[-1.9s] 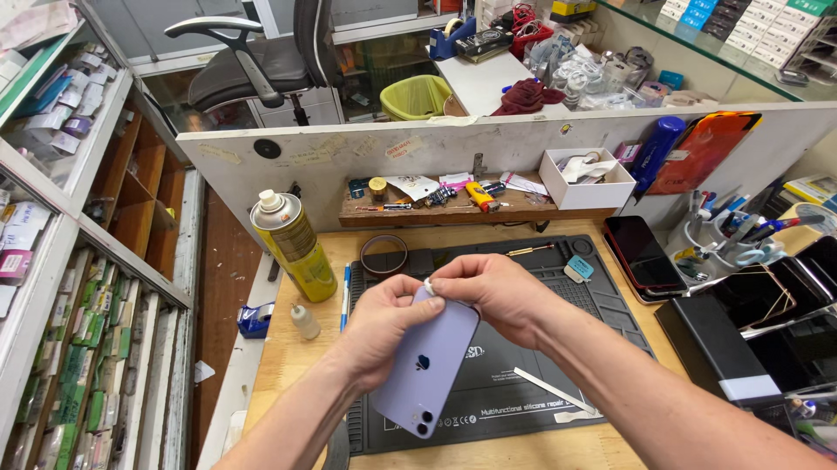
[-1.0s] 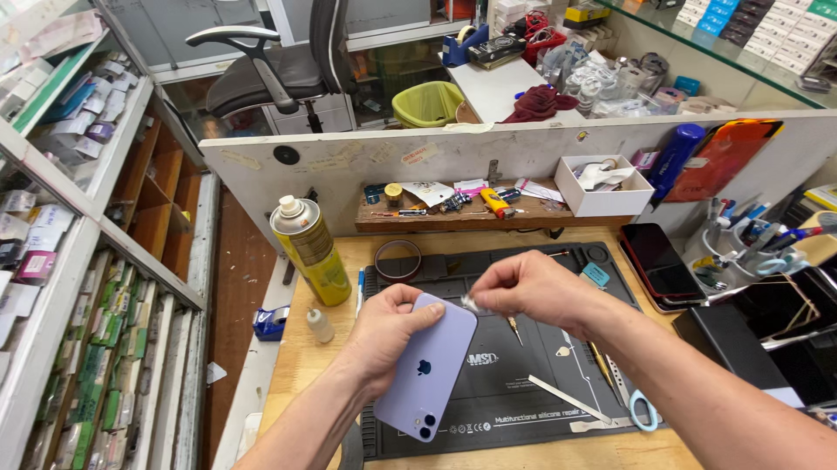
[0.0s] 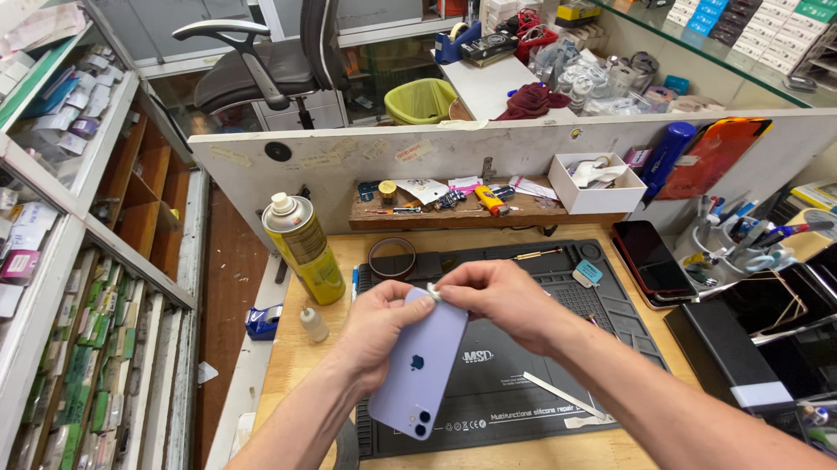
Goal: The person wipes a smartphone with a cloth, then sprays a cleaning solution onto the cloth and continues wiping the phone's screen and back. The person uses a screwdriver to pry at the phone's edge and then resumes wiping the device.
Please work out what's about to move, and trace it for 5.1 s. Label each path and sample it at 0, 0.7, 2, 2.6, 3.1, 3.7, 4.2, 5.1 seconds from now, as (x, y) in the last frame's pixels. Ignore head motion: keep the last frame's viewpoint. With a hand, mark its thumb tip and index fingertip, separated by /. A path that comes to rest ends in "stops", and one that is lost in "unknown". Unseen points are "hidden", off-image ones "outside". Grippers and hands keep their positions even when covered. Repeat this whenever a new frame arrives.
lavender iPhone: (420, 363) (434, 368) (434, 368) (420, 355) (429, 368) (415, 358) (433, 346) (448, 352)
small white cloth: (433, 291) (437, 289) (446, 296) (455, 295) (443, 297) (467, 305) (457, 275) (443, 270)
left hand: (431, 302)/(426, 298) (450, 306)/(443, 302) (447, 309)/(442, 302) (433, 295)/(427, 290) (442, 305)/(434, 300) (415, 293)/(411, 292) (426, 281)/(426, 278) (461, 289)/(454, 268)
right hand: (447, 292)/(441, 296) (452, 290)/(447, 290) (448, 286)/(443, 294) (449, 283)/(444, 291) (441, 286)/(437, 296) (464, 301)/(466, 307) (458, 271)/(454, 275) (449, 267)/(447, 274)

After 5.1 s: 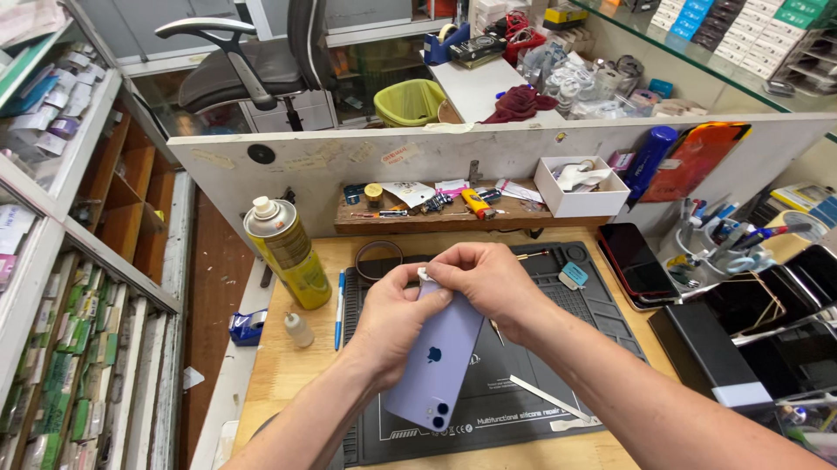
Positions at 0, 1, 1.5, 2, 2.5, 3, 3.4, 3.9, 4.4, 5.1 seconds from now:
lavender iPhone: (434, 355) (420, 333) (421, 326) (431, 345) (438, 339) (449, 317) (440, 309) (435, 311) (440, 317) (443, 320)
small white cloth: (425, 274) (414, 289) (442, 297) (435, 312) (560, 305) (572, 297) stops
curved metal tweezers: (590, 371) (590, 371) (590, 371) (590, 371) (590, 371) (593, 333) (539, 301) (487, 327) (482, 336) (479, 346)
left hand: (447, 292)/(441, 270) (418, 295)/(419, 283) (416, 295)/(414, 284) (434, 318)/(428, 307) (440, 322)/(440, 315) (487, 343)/(428, 276) (463, 334)/(424, 267) (453, 338)/(423, 274) (457, 343)/(428, 279) (458, 345)/(430, 283)
right hand: (435, 270)/(433, 277) (431, 276)/(430, 282) (448, 274)/(444, 280) (443, 304)/(445, 300) (575, 293)/(577, 293) (585, 339)/(582, 335) (498, 303)/(500, 292) (462, 308)/(461, 311) (456, 315)/(462, 317) (461, 322)/(459, 324)

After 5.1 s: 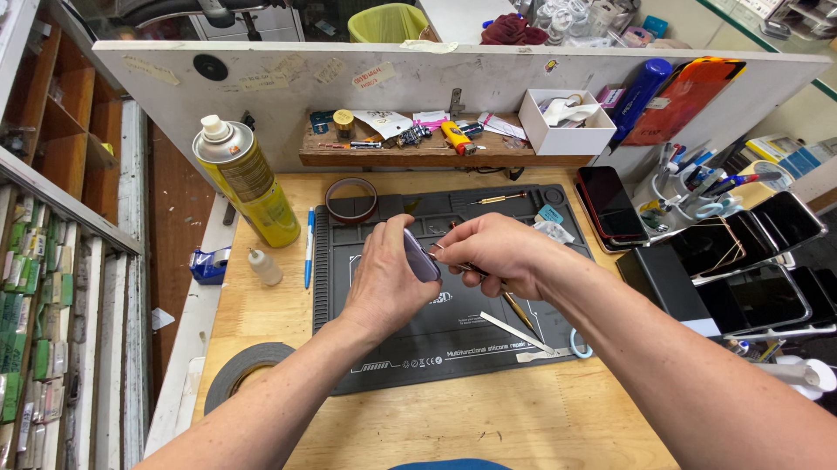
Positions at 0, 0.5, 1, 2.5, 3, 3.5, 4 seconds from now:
lavender iPhone: (420, 257) (415, 247) (414, 248) (416, 249) (406, 239) (405, 255) (419, 258)
curved metal tweezers: (460, 265) (457, 233) (451, 250) (459, 256) (456, 251) (478, 270) (472, 239)
left hand: (435, 282)/(408, 218) (430, 276)/(402, 208) (429, 277)/(402, 209) (419, 254)/(405, 246) (416, 242)/(395, 238) (411, 243)/(400, 237) (425, 256)/(414, 247)
right hand: (439, 258)/(436, 261) (436, 227)/(431, 232) (431, 249)/(428, 255) (447, 257)/(443, 248) (441, 241)/(441, 240) (462, 270)/(469, 269) (450, 244)/(440, 237)

